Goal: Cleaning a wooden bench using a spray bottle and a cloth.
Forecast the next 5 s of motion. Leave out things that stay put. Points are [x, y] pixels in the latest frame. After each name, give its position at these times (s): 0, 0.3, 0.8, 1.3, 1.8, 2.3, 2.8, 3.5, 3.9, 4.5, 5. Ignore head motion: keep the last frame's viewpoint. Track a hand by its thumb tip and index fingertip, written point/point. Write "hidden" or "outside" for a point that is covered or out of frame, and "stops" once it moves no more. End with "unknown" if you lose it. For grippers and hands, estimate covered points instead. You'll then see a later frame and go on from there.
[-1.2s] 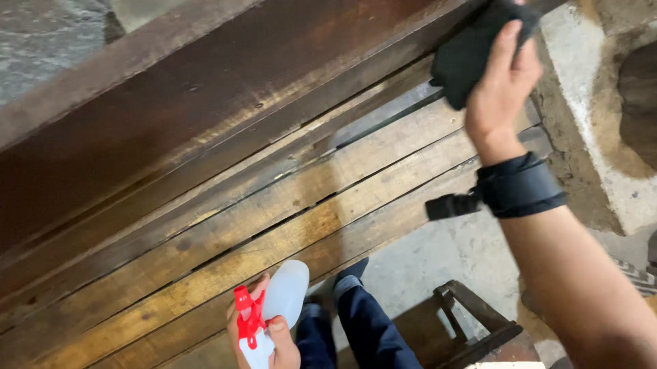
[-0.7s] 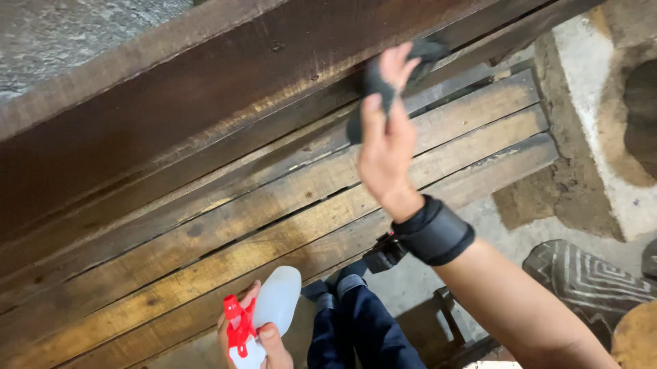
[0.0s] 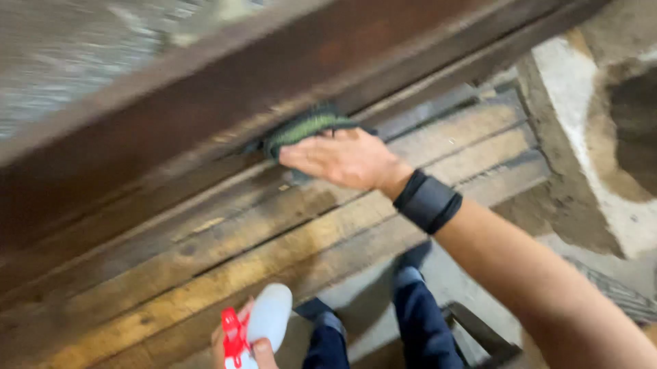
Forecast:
white spray bottle with red nozzle: [257, 326] [305, 299] [438, 222] [495, 174] [469, 194] [460, 207] [449, 222] [519, 200] [526, 189] [557, 185] [546, 188]
dark green cleaning cloth: [308, 133] [417, 70] outside [577, 86] [588, 40] [506, 49] [498, 45] outside outside outside [637, 47]
left hand: [271, 338]/[251, 305] [316, 312]/[291, 280] [451, 219]/[424, 199] [510, 171]/[484, 163] [480, 189]/[457, 184] [473, 204]/[443, 194] [462, 223]/[428, 200] [536, 199]/[494, 180] [545, 192]/[499, 175] [574, 186]/[531, 168] [556, 192]/[538, 162]
right hand: [318, 161]/[283, 149] [415, 118]/[384, 103] [592, 50]/[571, 24] [612, 73]/[591, 76] [618, 29]/[623, 10] [490, 82]/[498, 70] [508, 77]/[501, 70] outside outside outside outside

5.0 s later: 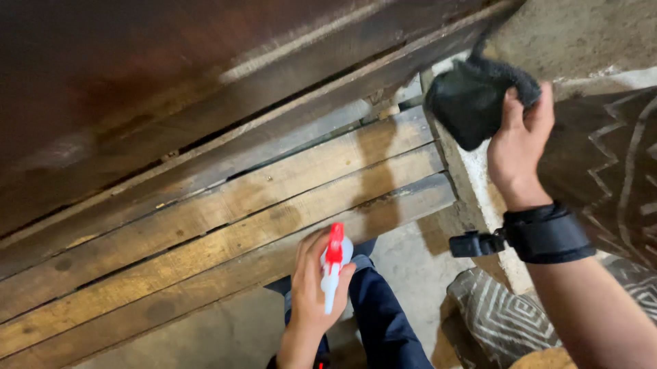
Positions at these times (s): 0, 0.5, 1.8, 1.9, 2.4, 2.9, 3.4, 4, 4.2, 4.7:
white spray bottle with red nozzle: [335, 260] [368, 240] [305, 256] [291, 259] [220, 284] [203, 295] [198, 294] [193, 257] [172, 248] [148, 257]
dark green cleaning cloth: [475, 99] [480, 117] [444, 51] [412, 64] [265, 130] [287, 129] [324, 103] [321, 94] [274, 102] [183, 131]
left hand: [349, 263]/[330, 231] [382, 240]/[371, 220] [322, 255]/[301, 234] [307, 257]/[284, 239] [238, 282]/[213, 266] [218, 297]/[194, 278] [218, 286]/[190, 270] [206, 257]/[184, 238] [185, 247]/[164, 227] [167, 256]/[139, 235]
right hand: [512, 90]/[510, 82] [517, 110]/[514, 102] [427, 56]/[421, 61] [398, 71]/[394, 64] [257, 145]/[253, 132] [321, 117]/[302, 119] [346, 110]/[343, 120] [303, 102]/[318, 82] [247, 125]/[260, 101] [198, 161]/[168, 149]

